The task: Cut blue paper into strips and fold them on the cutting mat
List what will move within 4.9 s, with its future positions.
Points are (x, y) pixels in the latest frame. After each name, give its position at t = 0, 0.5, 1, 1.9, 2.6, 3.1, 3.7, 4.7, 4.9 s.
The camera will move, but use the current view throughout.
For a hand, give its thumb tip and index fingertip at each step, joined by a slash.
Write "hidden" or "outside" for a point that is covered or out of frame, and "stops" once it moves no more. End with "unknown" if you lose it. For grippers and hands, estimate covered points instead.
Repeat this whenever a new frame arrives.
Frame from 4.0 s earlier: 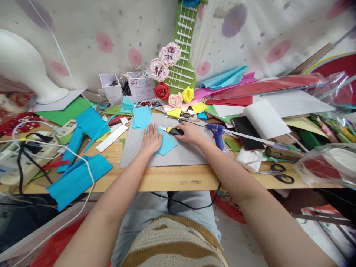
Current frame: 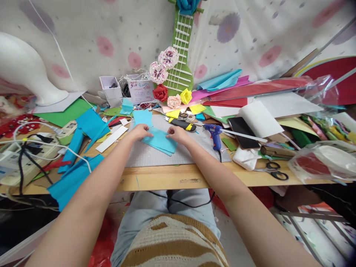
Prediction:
light blue paper sheet: (161, 139) (171, 132) (176, 129) (169, 134) (166, 140) (168, 142) (168, 140) stops
stack of light blue paper sheets: (160, 146) (162, 142) (145, 120) (145, 130) (134, 130) stops
left hand: (154, 137)/(148, 133) (154, 141)/(149, 130) (136, 122)/(129, 111) (144, 132)/(139, 127) (160, 147)/(161, 141) (160, 144)/(161, 146) (156, 139)/(153, 128) (153, 138)/(150, 126) (154, 138)/(152, 128)
right hand: (166, 137)/(168, 135) (179, 131)/(180, 130) (181, 129)/(185, 130) (175, 131)/(179, 135) (177, 150)/(174, 146) (180, 144)/(179, 143) (179, 138)/(182, 141) stops

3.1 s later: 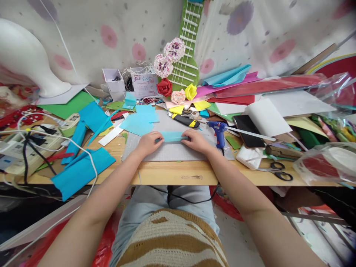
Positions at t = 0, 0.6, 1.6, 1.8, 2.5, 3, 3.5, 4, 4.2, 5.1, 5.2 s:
left hand: (163, 140)/(163, 141) (159, 134)/(156, 124) (156, 133)/(153, 121) (157, 133)/(155, 124) (178, 150)/(180, 137) (176, 150)/(177, 138) (175, 147)/(177, 138) (161, 142)/(165, 139) (157, 142)/(160, 139) (166, 139)/(170, 134) (167, 137)/(169, 134)
right hand: (182, 141)/(181, 139) (182, 135)/(185, 138) (182, 133)/(185, 136) (182, 134)/(186, 136) (182, 134)/(186, 131) (183, 134)/(187, 130) (180, 136)/(182, 125) (183, 136)/(186, 124) (183, 136)/(185, 125) (179, 139)/(179, 133) (179, 139)/(178, 135)

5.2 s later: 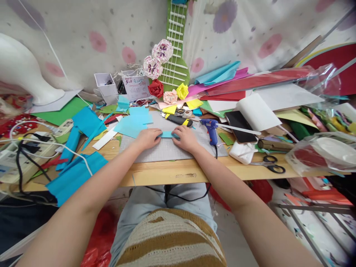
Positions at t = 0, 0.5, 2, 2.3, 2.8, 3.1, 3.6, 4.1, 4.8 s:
light blue paper sheet: (167, 135) (150, 121) (166, 132) (167, 133) (160, 131) stops
left hand: (160, 138)/(163, 134) (148, 123)/(151, 126) (166, 139)/(162, 134) (166, 137)/(162, 136) (157, 134)/(156, 133) (156, 133)/(155, 133) (153, 145)/(155, 141) stops
right hand: (173, 139)/(171, 135) (167, 133)/(167, 133) (171, 128)/(171, 123) (169, 127)/(171, 123) (173, 137)/(161, 128) (164, 138)/(160, 139) (164, 145)/(161, 146) (162, 143)/(163, 144) (160, 144)/(161, 145)

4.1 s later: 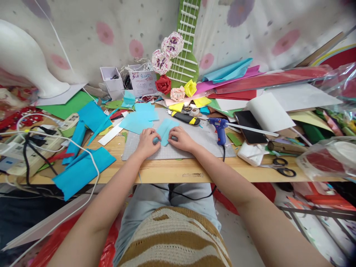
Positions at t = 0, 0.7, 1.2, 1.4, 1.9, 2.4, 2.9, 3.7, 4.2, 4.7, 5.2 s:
left hand: (158, 142)/(160, 140) (157, 142)/(160, 140) (157, 143)/(160, 140) (158, 140)/(160, 140) (161, 141)/(160, 139) (162, 141)/(163, 138) (163, 142)/(163, 138) (160, 142)/(160, 137) (164, 130)/(164, 126) (167, 130)/(161, 120) (162, 124)/(157, 120)
right hand: (169, 140)/(169, 141) (167, 142)/(167, 142) (166, 138)/(166, 139) (166, 138)/(166, 139) (166, 138)/(166, 138) (166, 138)/(166, 136) (172, 138)/(169, 131) (170, 138)/(171, 129) (183, 132)/(179, 125) (180, 130)/(183, 120) (187, 131)/(183, 121)

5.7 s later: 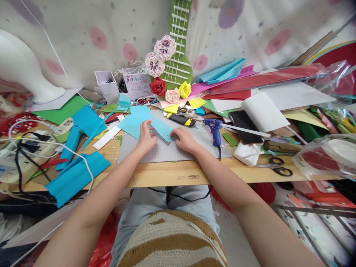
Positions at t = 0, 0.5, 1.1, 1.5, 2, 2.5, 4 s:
left hand: (156, 137)/(153, 122) (168, 141)/(168, 141) (167, 136)/(166, 134) (167, 136)/(165, 133) (167, 136)/(166, 136) (169, 138)/(166, 136) (157, 134)/(155, 130)
right hand: (179, 140)/(171, 138) (180, 139)/(172, 137) (173, 137)/(171, 137) (173, 137)/(170, 137) (172, 138)/(170, 137) (172, 139)/(170, 137) (177, 138)/(172, 131)

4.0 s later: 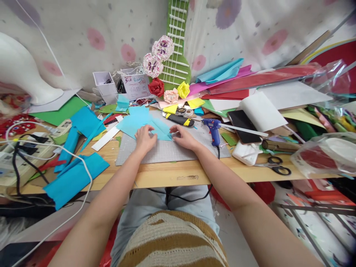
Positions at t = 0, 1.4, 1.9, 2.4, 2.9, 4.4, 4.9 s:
light blue paper sheet: (162, 131) (168, 129) (170, 131) (164, 133) (162, 135) (161, 132) (160, 132)
left hand: (155, 134)/(153, 130) (157, 134)/(162, 125) (165, 139)/(170, 125) (158, 143)/(166, 137) (152, 137)/(153, 130) (156, 144)/(157, 141) (157, 143)/(157, 142)
right hand: (175, 138)/(170, 131) (181, 133)/(176, 121) (179, 133)/(173, 130) (172, 132)/(164, 127) (170, 137)/(166, 139) (162, 141)/(164, 140) (162, 140)/(164, 138)

